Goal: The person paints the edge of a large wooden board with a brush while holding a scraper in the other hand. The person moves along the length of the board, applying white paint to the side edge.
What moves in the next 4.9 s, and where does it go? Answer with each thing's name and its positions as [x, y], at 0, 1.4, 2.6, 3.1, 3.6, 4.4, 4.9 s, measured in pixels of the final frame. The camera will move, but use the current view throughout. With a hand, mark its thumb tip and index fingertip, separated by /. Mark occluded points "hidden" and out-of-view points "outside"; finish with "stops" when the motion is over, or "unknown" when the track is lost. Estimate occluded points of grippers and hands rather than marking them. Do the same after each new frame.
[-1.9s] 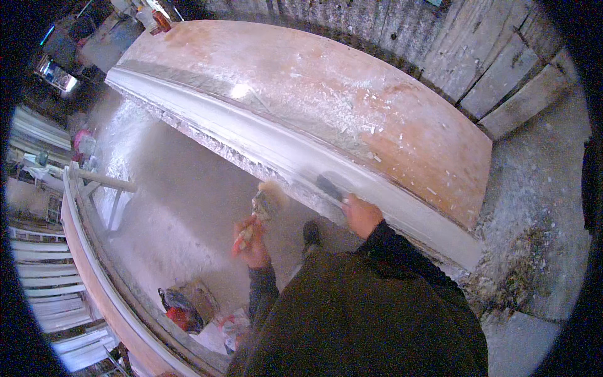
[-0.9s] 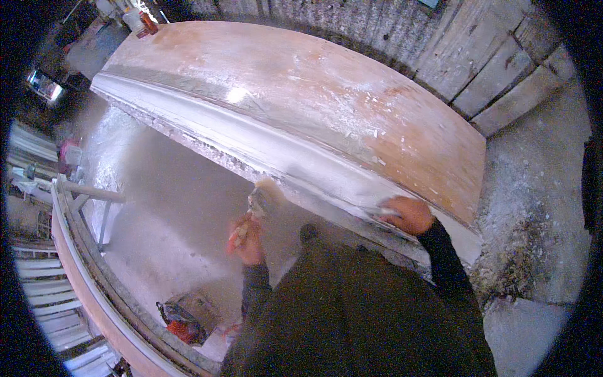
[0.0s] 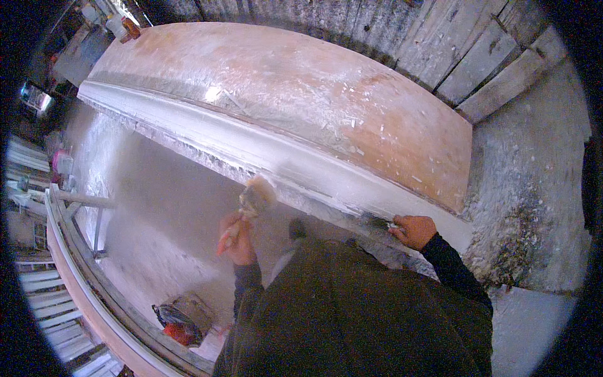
paintbrush with red handle: [247, 209] [233, 220] [262, 185] [276, 188] [254, 181] [222, 212] [231, 220]
metal scraper: [381, 223] [356, 213] [410, 217] [405, 228] [367, 212] [341, 198] [260, 167]
left hand: [244, 218]/[238, 214] [232, 229]/[226, 227] [255, 198]/[258, 192] [273, 197]/[272, 194] [244, 192]/[236, 187] [215, 221]/[211, 218] [224, 231]/[220, 229]
right hand: [388, 230]/[397, 223] [361, 217]/[366, 212] [417, 230]/[418, 233] [414, 237]/[417, 239] [377, 218]/[380, 220] [348, 204]/[354, 205] [275, 177]/[285, 173]

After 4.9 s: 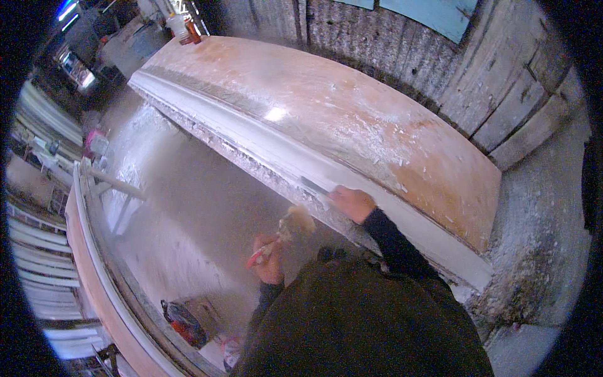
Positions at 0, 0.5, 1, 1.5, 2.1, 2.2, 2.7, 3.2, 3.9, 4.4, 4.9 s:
paintbrush with red handle: [285, 233] [287, 237] [298, 242] [302, 243] [301, 244] [304, 246] [291, 233] [288, 205] [269, 173] [322, 199] [355, 219]
metal scraper: [318, 189] [370, 224] [342, 207] [322, 194] [340, 203] [351, 211] [350, 211] [343, 179] [403, 222] [422, 241] [410, 250]
left hand: [277, 242]/[272, 239] [284, 245]/[280, 242] [295, 248]/[291, 247] [298, 251]/[295, 249] [299, 254]/[294, 252] [298, 255]/[294, 252] [287, 241]/[284, 238] [284, 210]/[282, 208] [268, 182]/[268, 177] [317, 207]/[317, 202] [348, 224]/[349, 222]
right hand: [332, 201]/[340, 199] [379, 232]/[387, 227] [355, 216]/[364, 211] [336, 202]/[344, 199] [356, 214]/[362, 208] [360, 217]/[366, 210] [356, 215]/[362, 210] [348, 182]/[353, 184] [410, 232]/[412, 237] [430, 250]/[431, 256] [421, 254]/[425, 258]

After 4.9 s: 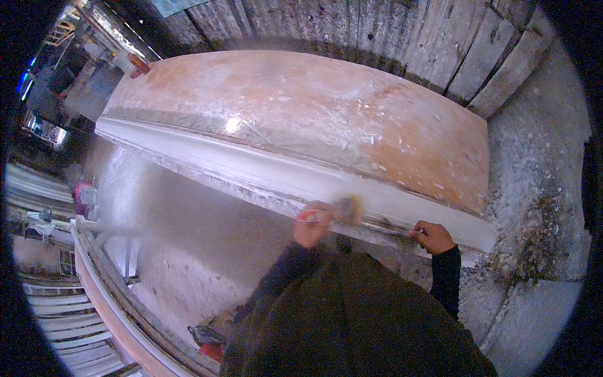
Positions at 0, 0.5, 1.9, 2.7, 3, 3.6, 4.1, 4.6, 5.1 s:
paintbrush with red handle: [334, 213] [341, 195] [278, 191] [190, 184] [185, 184] [192, 194] [193, 198] [192, 195] [194, 190]
metal scraper: [400, 231] [400, 228] [351, 216] [301, 201] [252, 180] [259, 179] [227, 170] [287, 201] [267, 189]
left hand: [328, 220]/[329, 217] [334, 201]/[334, 194] [269, 197]/[271, 196] [182, 192]/[179, 189] [182, 192]/[179, 190] [188, 202]/[186, 199] [188, 204]/[187, 202] [189, 202]/[188, 200] [190, 198]/[189, 195]
right hand: [412, 233]/[419, 235] [410, 227]/[416, 229] [359, 220]/[368, 218] [306, 204]/[321, 204] [260, 188]/[272, 189] [262, 183]/[275, 187] [230, 175]/[244, 176] [293, 208]/[306, 201] [273, 197]/[283, 189]

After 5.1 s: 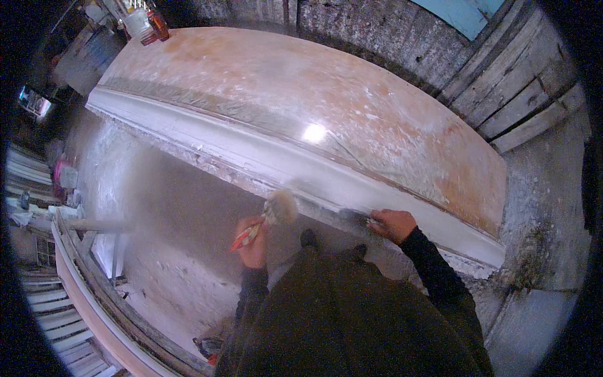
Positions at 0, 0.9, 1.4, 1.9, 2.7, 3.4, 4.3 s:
paintbrush with red handle: [269, 216] [263, 213] [258, 217] [259, 217] [249, 221] [263, 232] [293, 189]
metal scraper: [360, 218] [323, 205] [326, 207] [322, 204] [286, 181] [270, 170] [404, 188]
left hand: [263, 225]/[260, 222] [258, 222]/[255, 220] [254, 224]/[251, 222] [256, 224]/[253, 221] [244, 230]/[241, 227] [261, 243]/[255, 239] [277, 200]/[279, 195]
right hand: [371, 227]/[377, 219] [338, 215]/[347, 209] [342, 216]/[348, 209] [335, 213]/[343, 206] [295, 193]/[302, 188] [282, 181]/[286, 176] [414, 200]/[408, 208]

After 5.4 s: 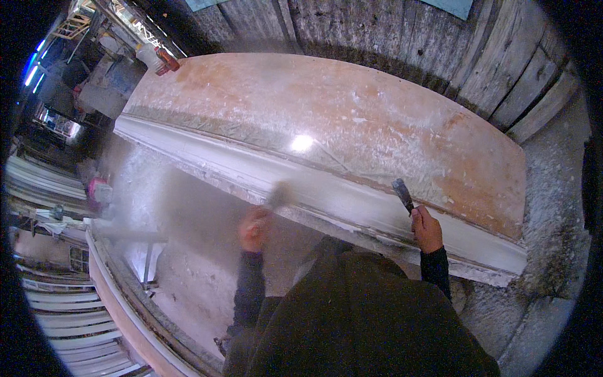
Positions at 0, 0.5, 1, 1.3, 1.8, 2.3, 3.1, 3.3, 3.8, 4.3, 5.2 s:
paintbrush with red handle: [270, 205] [246, 211] [223, 208] [238, 201] [272, 208] [236, 203] [268, 218] [318, 217] [205, 207] [253, 215] [203, 199]
metal scraper: [405, 198] [387, 227] [395, 235] [367, 229] [341, 191] [359, 227] [355, 216] [369, 212] [357, 226] [278, 175] [282, 198]
left hand: [268, 222]/[266, 213] [243, 222]/[240, 216] [210, 219]/[212, 218] [228, 214]/[225, 212] [269, 221]/[268, 216] [230, 218]/[224, 210] [263, 229]/[262, 224] [299, 226]/[301, 219] [204, 219]/[206, 217] [249, 227]/[246, 223] [198, 209]/[197, 206]
right hand: [413, 212]/[414, 218] [400, 233]/[405, 233] [407, 238]/[414, 241] [377, 238]/[382, 235] [346, 203]/[355, 203] [372, 231]/[378, 232] [366, 221]/[373, 224] [378, 222]/[384, 229] [368, 233]/[374, 234] [287, 189]/[296, 188] [286, 205]/[297, 205]

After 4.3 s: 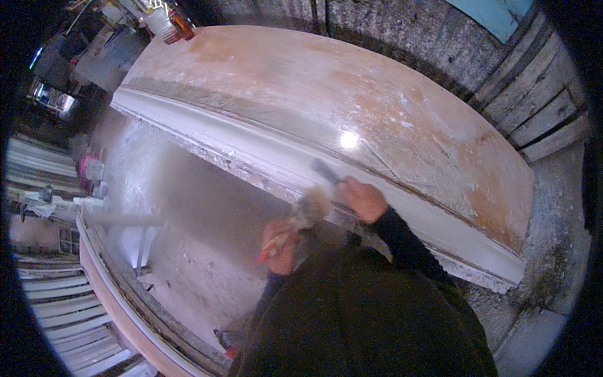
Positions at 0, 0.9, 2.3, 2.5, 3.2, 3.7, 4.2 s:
paintbrush with red handle: [301, 219] [232, 193] [226, 195] [224, 193] [227, 186] [220, 188] [210, 187]
metal scraper: [330, 174] [329, 200] [259, 161] [248, 156] [348, 214] [281, 184] [273, 165]
left hand: [295, 232]/[291, 228] [226, 206]/[223, 202] [222, 207]/[220, 202] [220, 204]/[218, 199] [223, 194]/[221, 191] [215, 197]/[211, 194] [204, 195]/[202, 194]
right hand: [342, 192]/[348, 190] [337, 209]/[346, 209] [267, 173]/[275, 173] [258, 167]/[270, 167] [355, 225]/[371, 221] [286, 194]/[301, 187] [280, 169]/[300, 174]

